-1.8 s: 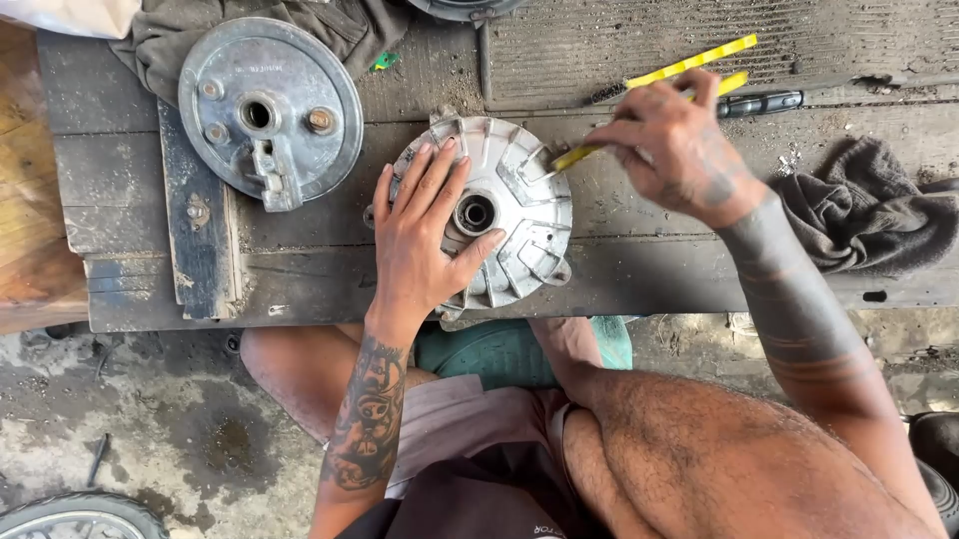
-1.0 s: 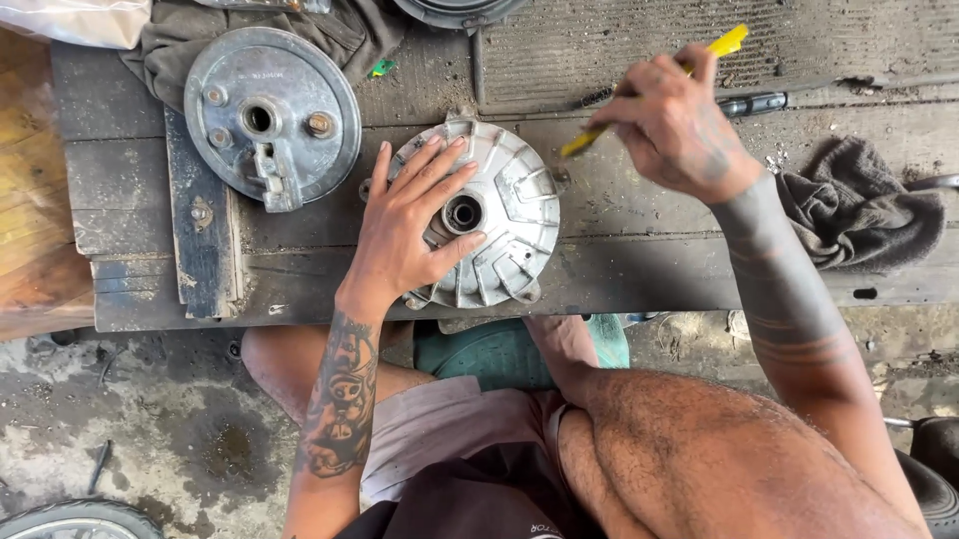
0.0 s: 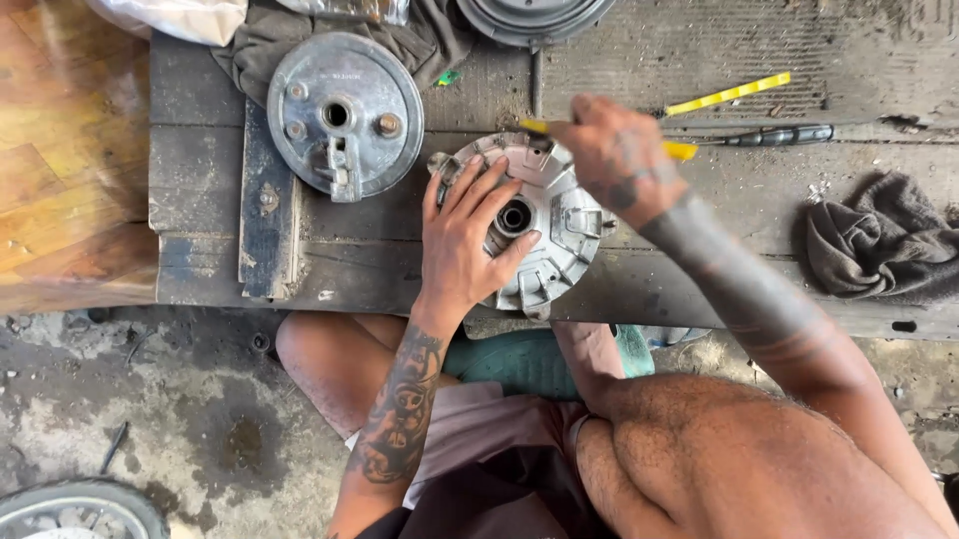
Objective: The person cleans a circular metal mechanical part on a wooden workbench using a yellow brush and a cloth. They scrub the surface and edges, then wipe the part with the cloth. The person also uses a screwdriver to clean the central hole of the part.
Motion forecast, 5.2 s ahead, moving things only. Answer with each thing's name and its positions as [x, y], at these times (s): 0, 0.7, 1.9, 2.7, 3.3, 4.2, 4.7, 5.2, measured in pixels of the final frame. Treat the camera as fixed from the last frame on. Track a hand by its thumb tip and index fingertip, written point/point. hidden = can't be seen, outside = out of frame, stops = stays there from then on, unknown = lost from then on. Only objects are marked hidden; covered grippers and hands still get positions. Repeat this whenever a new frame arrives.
yellow wire brush: [607, 138] [670, 182] [666, 199] [681, 171] [678, 198] [685, 180] [704, 195] [715, 191]
left hand: [539, 235]/[520, 185] [532, 234]/[525, 186] [568, 296]/[531, 212] stops
right hand: [576, 135]/[562, 149] [631, 168]/[608, 164] [649, 228]/[635, 214] [648, 190]/[643, 181] [650, 215]/[643, 205] [641, 204]/[635, 207] [665, 210]/[631, 213] [667, 204]/[657, 208]

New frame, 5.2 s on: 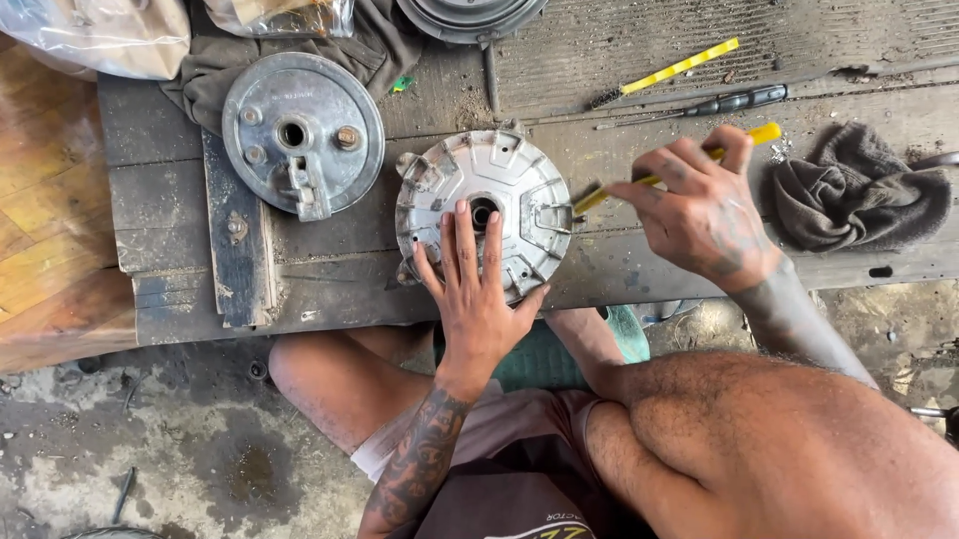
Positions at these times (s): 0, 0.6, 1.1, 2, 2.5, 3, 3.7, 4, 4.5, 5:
yellow wire brush: [674, 168] [635, 181] [648, 187] [690, 185] stops
dark grey wiping cloth: [860, 192] [860, 192] [860, 192] outside [911, 240] [825, 226] [715, 220] [719, 222] [738, 222] [735, 225]
left hand: [544, 288]/[496, 211] [545, 286]/[497, 211] [548, 290]/[500, 215] [558, 286]/[501, 215] [781, 318]/[756, 293] unknown
right hand: [628, 186]/[619, 192] [601, 197]/[595, 192] [628, 195]/[620, 183] outside [791, 280]/[833, 199] [606, 474]/[593, 410] [567, 220]/[551, 202] [583, 216]/[565, 210] [631, 184]/[630, 177] [583, 227]/[565, 206]

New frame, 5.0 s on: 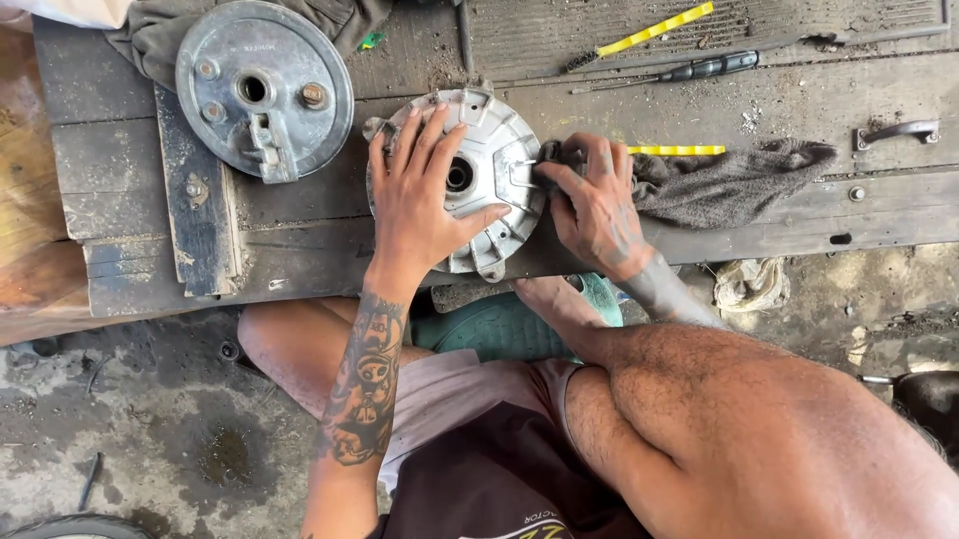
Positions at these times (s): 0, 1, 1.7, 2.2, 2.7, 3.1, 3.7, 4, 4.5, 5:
dark grey wiping cloth: [710, 186] [715, 184] [724, 183] [723, 182] [730, 180] [717, 184] [718, 177] [713, 169] [701, 165] [676, 156]
left hand: [513, 210]/[464, 128] [510, 206]/[466, 126] [517, 211]/[468, 129] [514, 215]/[468, 131] [503, 210]/[472, 136] [498, 202]/[475, 138] [494, 197]/[477, 138] [490, 198]/[479, 140] [487, 198]/[481, 140] [483, 201]/[464, 145]
right hand: [562, 191]/[544, 170] [554, 190]/[544, 173] [565, 178]/[555, 162] [557, 164]/[548, 151] [595, 132]/[589, 122] [549, 163]/[534, 145] [562, 103]/[547, 111] [554, 109]/[537, 105] [533, 125]/[511, 113] [500, 104]/[486, 102]

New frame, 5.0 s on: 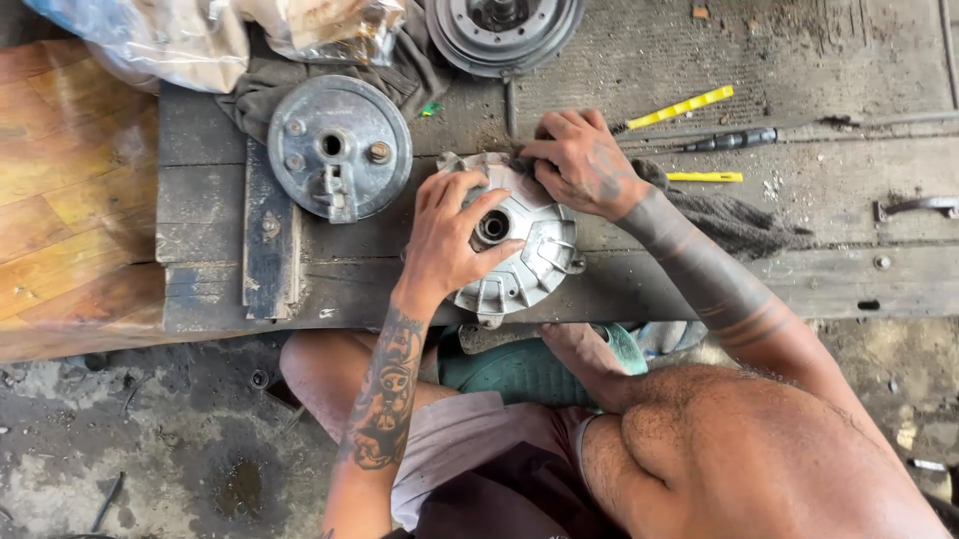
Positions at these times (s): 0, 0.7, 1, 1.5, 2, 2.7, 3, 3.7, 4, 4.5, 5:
dark grey wiping cloth: [701, 214] [659, 224] [648, 227] [643, 200] [704, 213] [698, 206] stops
black-handled screwdriver: [712, 142] [712, 142] [712, 142] [712, 142] [712, 142] [725, 147] [687, 171] [595, 231] [584, 229] [590, 194] [594, 219]
left hand: [521, 245]/[507, 195] [519, 251]/[491, 200] [510, 251]/[492, 200] [517, 249]/[492, 198] [516, 240]/[494, 202] [516, 237]/[491, 206] [539, 230]/[486, 215] [516, 245]/[498, 198] stops
right hand: [541, 162]/[528, 160] [510, 213]/[498, 205] [498, 233]/[492, 224] [680, 175]/[648, 172] [758, 196]/[738, 178] [722, 163]/[720, 138] [654, 237]/[638, 212] [631, 249]/[592, 220] [608, 280]/[583, 232] [630, 201]/[583, 202] [631, 233]/[588, 221]

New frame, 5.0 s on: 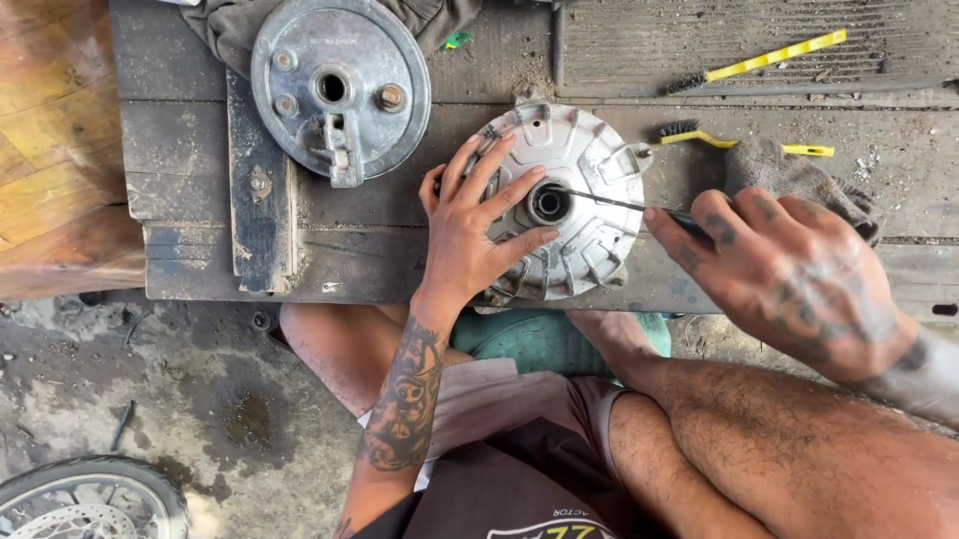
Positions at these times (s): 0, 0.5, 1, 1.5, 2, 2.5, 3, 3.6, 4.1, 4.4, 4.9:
ribbed silver wheel hub: [548, 202] [550, 205] [551, 205] [553, 203] [551, 202] [555, 202] [554, 196] [556, 197] [555, 199] [556, 200] [568, 202]
black-handled screwdriver: [674, 217] [679, 174] [712, 214] [726, 176] [710, 224] [696, 196] [697, 208] [697, 196] [695, 214] [706, 236] [712, 231]
left hand: [556, 233]/[544, 173] [556, 233]/[546, 174] [555, 231]/[543, 174] [554, 229]/[544, 173] [564, 228]/[534, 175] [572, 221]/[536, 174] [571, 221]/[537, 175] [570, 223]/[537, 175] [569, 222]/[536, 174] [573, 225]/[532, 174] [583, 268]/[539, 188]
right hand: [709, 229]/[656, 211] [712, 174]/[642, 179] [731, 237]/[660, 214] [699, 193]/[645, 191] [693, 259]/[626, 214] [675, 204]/[623, 188] [692, 203]/[625, 200] [674, 213]/[629, 193] [679, 212]/[628, 195] [687, 243]/[632, 212] [700, 219]/[646, 203]

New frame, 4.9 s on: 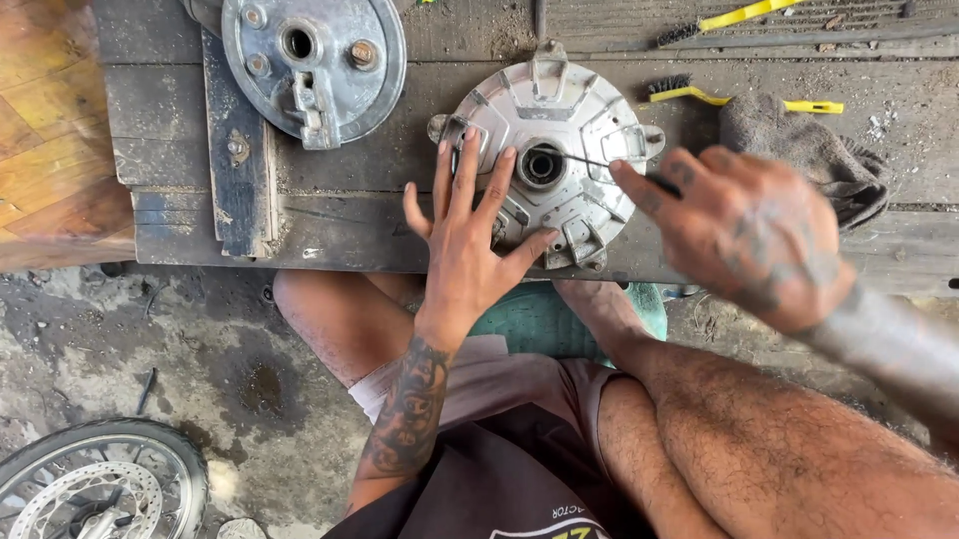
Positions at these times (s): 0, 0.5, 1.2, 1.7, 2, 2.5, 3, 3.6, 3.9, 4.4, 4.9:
black-handled screwdriver: [650, 177] [658, 188] [647, 167] [648, 171] [646, 183] [651, 174] [651, 192] [669, 169] [665, 187] [669, 167] [671, 173]
left hand: [559, 235]/[512, 151] [556, 233]/[509, 152] [555, 234]/[511, 153] [556, 237]/[514, 152] [555, 238]/[513, 152] [557, 235]/[512, 150] [571, 243]/[513, 153] [578, 260]/[533, 165] stops
right hand: [678, 181]/[621, 164] [680, 204]/[622, 169] [682, 167]/[613, 161] [672, 178]/[615, 161] [659, 193]/[619, 171] [653, 190]/[618, 167] [666, 225]/[619, 177] [691, 178]/[633, 163] [683, 209]/[641, 167] [679, 163]/[642, 150] [687, 181]/[647, 163]

